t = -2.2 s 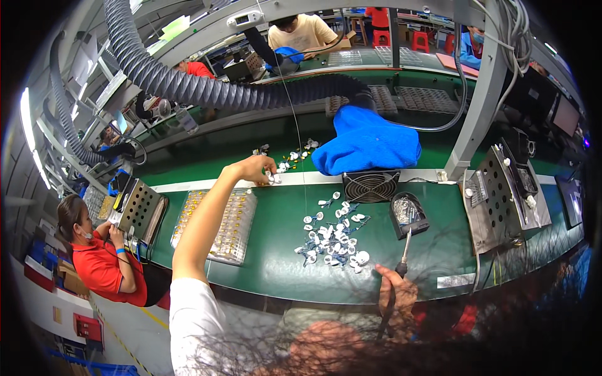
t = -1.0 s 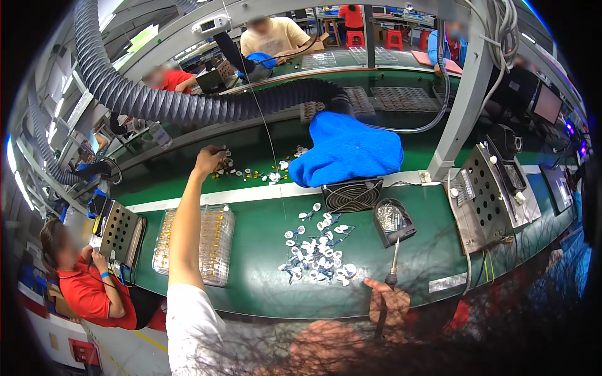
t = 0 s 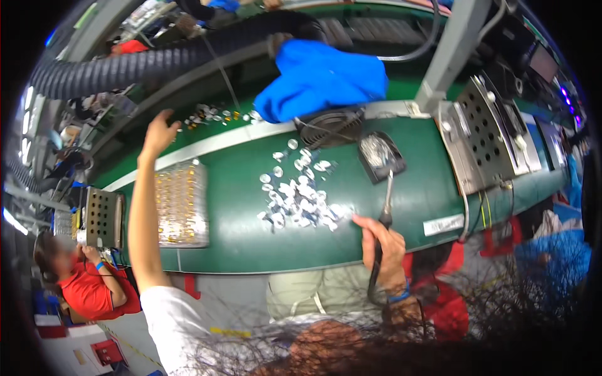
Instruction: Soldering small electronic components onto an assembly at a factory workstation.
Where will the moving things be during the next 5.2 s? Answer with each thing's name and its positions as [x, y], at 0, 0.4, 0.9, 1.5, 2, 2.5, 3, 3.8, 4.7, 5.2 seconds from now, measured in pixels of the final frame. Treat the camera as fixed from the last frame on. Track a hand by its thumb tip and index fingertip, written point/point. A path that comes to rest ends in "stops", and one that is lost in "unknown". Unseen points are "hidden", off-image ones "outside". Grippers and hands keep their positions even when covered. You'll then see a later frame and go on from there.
soldering iron: [385, 221] [388, 213] [388, 219] [388, 212] [388, 216] [387, 221] [385, 252] [371, 254] stops
small yellow battery: hidden hidden hidden hidden [155, 202] [179, 190] [330, 193] [338, 209] stops
left hand: [180, 123]/[173, 113] [265, 204]/[268, 198] [139, 212]/[134, 206] [138, 207]/[149, 206] [156, 204]/[150, 195] [179, 197]/[176, 186] [324, 201]/[328, 193] [329, 214]/[333, 208] unknown
right hand: [367, 230]/[366, 217] [365, 229]/[382, 199] [373, 230]/[382, 211] [377, 225]/[382, 206] [376, 226]/[383, 207] [372, 233]/[380, 214] [370, 260]/[383, 232] [359, 256]/[372, 242] stops

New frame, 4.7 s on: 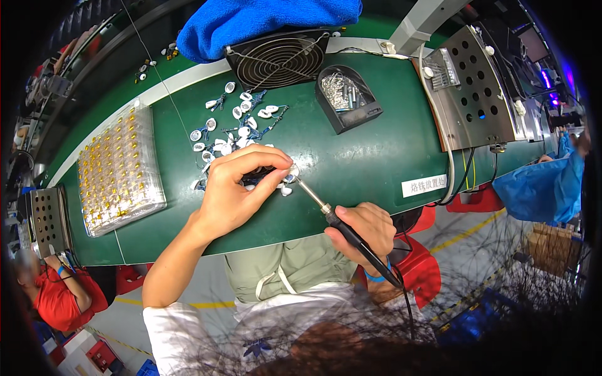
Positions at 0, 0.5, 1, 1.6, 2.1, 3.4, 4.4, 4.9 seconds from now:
soldering iron: [337, 223] [339, 224] [337, 223] [338, 224] [340, 223] [346, 176] [343, 181] [323, 184]
white earbud shell assembly: [291, 173] [291, 174] [291, 174] [291, 174] [293, 174] [151, 63] stops
white earbud shell assembly: hidden hidden hidden hidden hidden hidden [291, 171] [286, 189]
small yellow battery: [285, 169] [284, 170] [284, 170] [283, 170] [286, 172] hidden hidden [146, 70]
right hand: [321, 229]/[338, 209] [325, 229]/[340, 210] [320, 229]/[337, 209] [322, 230]/[338, 209] [325, 231]/[341, 210] [329, 189]/[341, 161] [317, 198]/[323, 187] [302, 205]/[301, 191]

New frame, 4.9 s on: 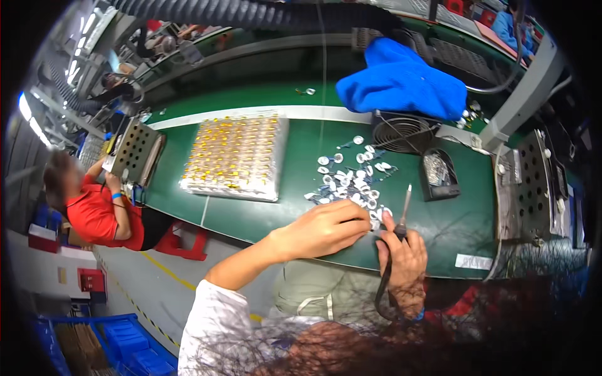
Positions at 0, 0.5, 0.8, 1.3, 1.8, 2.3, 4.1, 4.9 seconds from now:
soldering iron: [400, 232] [407, 232] [420, 241] [409, 262] [401, 262] [399, 262] [404, 266] [399, 264]
white earbud shell assembly: [376, 224] [384, 214] stops
small yellow battery: hidden [233, 171] [304, 178] [376, 204] [380, 210] [381, 211] [381, 213] [376, 211]
left hand: [352, 230]/[363, 222] [230, 176]/[228, 166] [289, 182]/[295, 176] [369, 208]/[374, 202] [372, 212]/[379, 206] stops
right hand: [378, 244]/[383, 231] [378, 242]/[390, 232] [393, 245]/[405, 228] [401, 262]/[416, 248] [393, 261]/[407, 250] [390, 262]/[406, 250] stops

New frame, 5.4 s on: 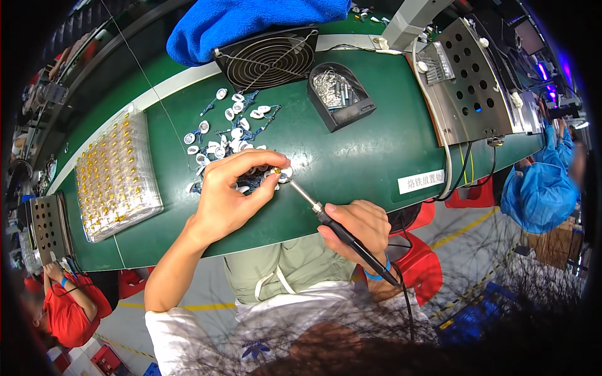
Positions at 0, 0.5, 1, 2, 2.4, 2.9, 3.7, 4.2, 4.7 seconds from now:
soldering iron: [329, 222] [336, 222] [347, 220] [325, 221] [328, 176] [347, 192] [320, 221] [324, 224] [351, 150]
left hand: [273, 177]/[282, 161] [273, 177]/[282, 162] [272, 178]/[279, 167] [275, 191]/[273, 180] [273, 188]/[269, 177] [275, 188]/[268, 177] [281, 193]/[273, 179] [281, 194]/[274, 180] [264, 183]/[263, 176]
right hand: [318, 226]/[329, 204] [322, 229]/[337, 205] [335, 227]/[350, 205] [317, 226]/[327, 210] [308, 190]/[304, 174] [319, 208]/[330, 181] [317, 226]/[319, 215] [319, 227]/[324, 214] [341, 163]/[349, 129]

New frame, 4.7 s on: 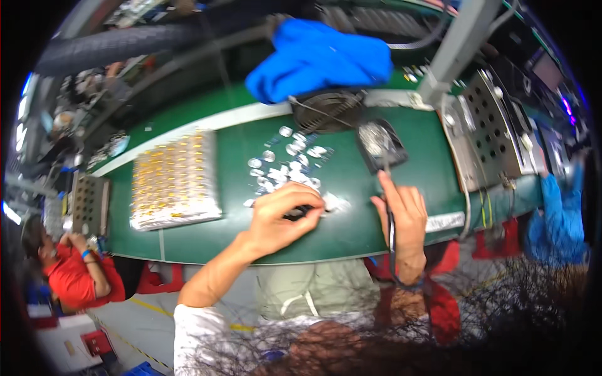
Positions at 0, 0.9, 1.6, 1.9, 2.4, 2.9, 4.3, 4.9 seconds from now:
soldering iron: [388, 193] [378, 205] [383, 211] [375, 215] [350, 216] [362, 213] [377, 226] [364, 251]
white earbud shell assembly: hidden hidden hidden [312, 197] [329, 206] stops
small yellow battery: hidden hidden hidden hidden hidden [153, 163] [312, 184] [330, 200]
left hand: [316, 211]/[317, 204] [264, 164]/[268, 156] [271, 167]/[274, 155] [304, 200]/[304, 193] [315, 219]/[322, 212] [157, 170]/[155, 162] [302, 192]/[304, 183] [323, 206]/[326, 199]
right hand: [379, 204]/[388, 175] [358, 221]/[375, 195] [361, 225]/[372, 203] [353, 227]/[357, 212] [336, 230]/[334, 215] [339, 229]/[343, 215] [356, 245]/[374, 215] [356, 255]/[369, 241]

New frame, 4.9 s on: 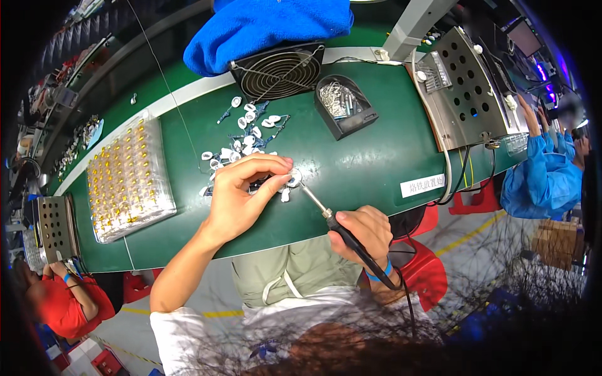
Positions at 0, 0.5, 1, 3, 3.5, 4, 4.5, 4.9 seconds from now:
soldering iron: [336, 225] [331, 222] [334, 223] [333, 223] [362, 154] [343, 172] [341, 177] [340, 179]
white earbud shell assembly: [293, 178] [293, 177] [292, 178] [295, 174] [290, 184] [156, 77] stops
small yellow battery: [289, 173] [289, 173] [290, 174] [287, 175] [236, 135] [192, 100] [158, 75] [158, 75]
left hand: [282, 181]/[285, 172] [284, 179]/[287, 171] [284, 179]/[287, 171] [281, 183]/[288, 168] [279, 186]/[289, 177] [151, 101]/[152, 88] [221, 117]/[213, 115] [193, 158]/[191, 152]
right hand: [327, 231]/[340, 213] [323, 229]/[336, 211] [325, 231]/[338, 211] [326, 231]/[338, 210] [357, 164]/[358, 134] [326, 190]/[331, 164] [320, 198]/[327, 172] [321, 198]/[326, 176]

